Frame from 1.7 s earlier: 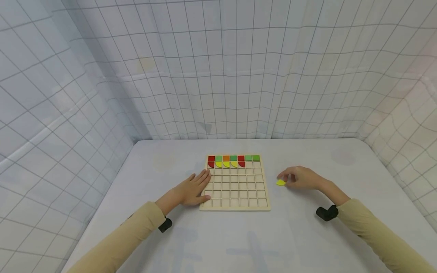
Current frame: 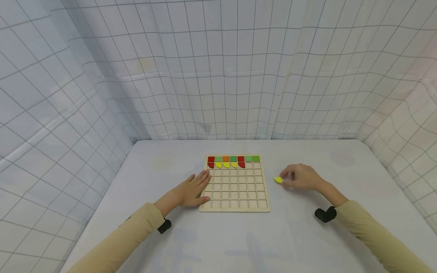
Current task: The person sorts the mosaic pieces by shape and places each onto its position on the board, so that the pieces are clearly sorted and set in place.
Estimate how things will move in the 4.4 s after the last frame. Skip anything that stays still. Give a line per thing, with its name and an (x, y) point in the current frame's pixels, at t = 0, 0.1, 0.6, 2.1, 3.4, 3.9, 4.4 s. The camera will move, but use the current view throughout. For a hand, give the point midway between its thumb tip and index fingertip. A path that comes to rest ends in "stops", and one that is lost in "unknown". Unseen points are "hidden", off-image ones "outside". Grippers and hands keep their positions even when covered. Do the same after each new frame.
yellow quarter-circle mosaic piece: (279, 180) (277, 178) (269, 171) (250, 164) stops
right hand: (275, 181) (274, 179) (266, 171) (246, 165) stops

